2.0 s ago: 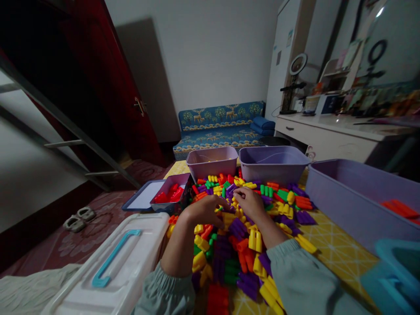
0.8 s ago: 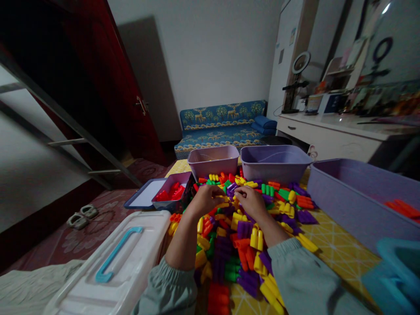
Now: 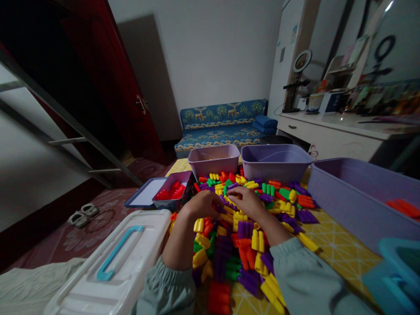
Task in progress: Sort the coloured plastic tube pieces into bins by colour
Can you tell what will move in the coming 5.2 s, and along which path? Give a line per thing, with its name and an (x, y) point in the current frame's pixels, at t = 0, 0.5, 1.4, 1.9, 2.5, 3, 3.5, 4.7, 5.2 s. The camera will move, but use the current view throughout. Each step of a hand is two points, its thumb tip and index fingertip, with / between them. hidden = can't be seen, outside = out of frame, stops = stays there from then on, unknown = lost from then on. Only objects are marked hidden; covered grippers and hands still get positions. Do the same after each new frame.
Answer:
yellow tube piece: hidden (230, 189) (242, 188) (239, 190) (239, 188) (239, 189) (239, 189) hidden hidden
yellow tube piece: hidden hidden hidden (233, 204) (222, 180) (211, 161) hidden hidden hidden
purple tube piece: hidden hidden hidden hidden hidden hidden hidden (234, 188) (255, 156)
left hand: (219, 219)/(223, 208) (221, 192)/(222, 197) (230, 216)/(248, 217) (229, 219)/(239, 214) (224, 184)/(227, 178) (214, 169)/(210, 163) (232, 205)/(232, 197) (230, 194)/(229, 186) (234, 206)/(232, 193)
right hand: (229, 196)/(226, 195) (226, 193)/(224, 192) (238, 186)/(239, 185) (237, 190)/(235, 188) (237, 190)/(237, 187) (237, 191)/(236, 188) (237, 190)/(236, 187) (235, 191)/(228, 181) (260, 156)/(260, 147)

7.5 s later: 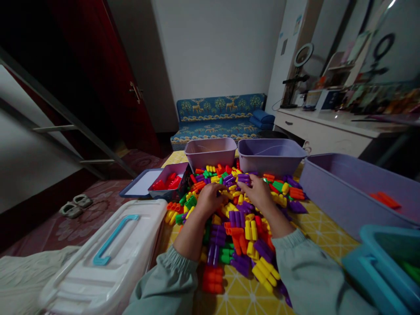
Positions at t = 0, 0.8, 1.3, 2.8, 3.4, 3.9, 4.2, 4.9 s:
purple tube pieces: (243, 179) (227, 183) (233, 182) (261, 136) hidden hidden hidden hidden
left hand: (225, 197)/(227, 189) (228, 183)/(224, 176) (220, 190)/(221, 185) (231, 200)/(229, 189) (231, 201)/(229, 190) (193, 192)/(193, 187) (193, 205)/(196, 197) (230, 188)/(221, 182)
right hand: (237, 183)/(238, 181) (222, 191)/(221, 180) (231, 185)/(230, 183) (253, 142)/(264, 132) (238, 180)/(238, 178) (238, 190)/(236, 187) (238, 190)/(236, 188) (224, 192)/(223, 188)

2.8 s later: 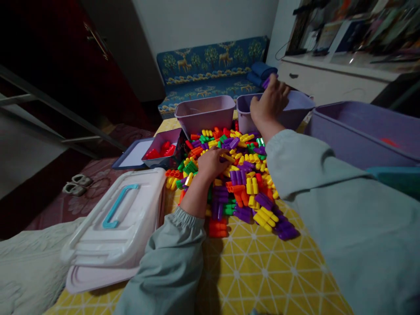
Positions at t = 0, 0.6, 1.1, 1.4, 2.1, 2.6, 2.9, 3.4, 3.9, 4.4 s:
green tube piece: hidden hidden hidden hidden (224, 146) (251, 125) (419, 89) hidden hidden hidden
bunch of yellow tube pieces: hidden hidden hidden hidden hidden hidden hidden hidden (227, 157) (237, 139)
left hand: (231, 161)/(229, 151) (232, 162)/(229, 152) (190, 157)/(190, 151) (193, 169)/(194, 162) (232, 146)/(221, 142) (231, 139)/(225, 136) (230, 141)/(225, 139) (228, 155)/(229, 149) (226, 164)/(230, 148) (232, 151)/(229, 140)
right hand: (255, 93)/(271, 78) (238, 141)/(239, 138) (238, 151)/(236, 148) (238, 151)/(236, 149) (225, 152)/(223, 149) (245, 129)/(246, 133) (398, 91)/(373, 77) (320, 85)/(302, 85) (249, 159)/(240, 153) (233, 140)/(237, 137)

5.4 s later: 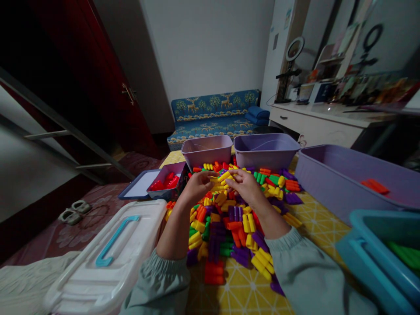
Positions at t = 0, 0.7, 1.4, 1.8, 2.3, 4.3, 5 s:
left hand: (215, 185)/(219, 177) (211, 177)/(214, 168) (218, 178)/(216, 171) (220, 175)/(219, 170) (217, 172)/(218, 176) (212, 159)/(213, 157) (206, 213)/(213, 205)
right hand: (225, 180)/(227, 173) (221, 184)/(220, 177) (219, 187)/(219, 180) (219, 184)/(220, 177) (218, 183)/(219, 181) (234, 175)/(235, 176) (233, 175)/(233, 178)

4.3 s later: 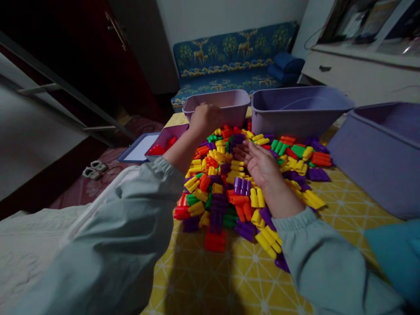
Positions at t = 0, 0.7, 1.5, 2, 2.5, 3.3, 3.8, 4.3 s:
bunch of purple tube pieces: hidden hidden hidden (226, 155) (233, 147) (236, 148) (238, 148) (229, 152)
left hand: (221, 121)/(222, 118) (210, 183)/(218, 176) (223, 201)/(232, 183) (224, 156)/(225, 151) (224, 144)/(218, 138) (234, 147)/(229, 147) (228, 149)/(225, 148) (224, 143)/(226, 144)
right hand: (248, 141)/(248, 144) (247, 141)/(246, 145) (247, 142)/(247, 145) (244, 142)/(242, 144) (237, 145)/(235, 142) (239, 147)/(239, 142) (244, 147)/(241, 142) (235, 148)/(233, 149)

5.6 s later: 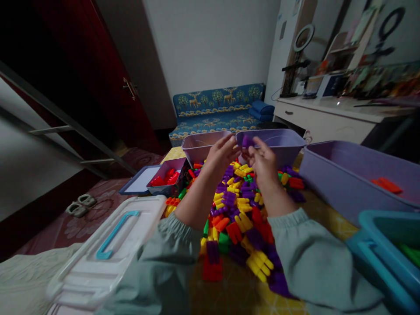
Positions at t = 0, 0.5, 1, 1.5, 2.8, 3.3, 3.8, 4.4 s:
purple tube piece: hidden hidden hidden (232, 201) (230, 183) (239, 161) hidden hidden
yellow tube piece: hidden hidden hidden (210, 186) (217, 184) (219, 186) (220, 185) hidden
left hand: (236, 138)/(236, 137) (223, 187)/(227, 179) (220, 189)/(226, 184) (214, 181)/(220, 178) (222, 186)/(225, 180) (223, 187)/(225, 179) (223, 188)/(226, 180) (223, 188)/(227, 184)
right hand: (249, 149)/(250, 139) (238, 171)/(236, 169) (231, 199)/(229, 189) (233, 214)/(229, 199) (228, 186)/(227, 183) (244, 159)/(240, 154) (248, 147)/(256, 135) (242, 182)/(238, 176)

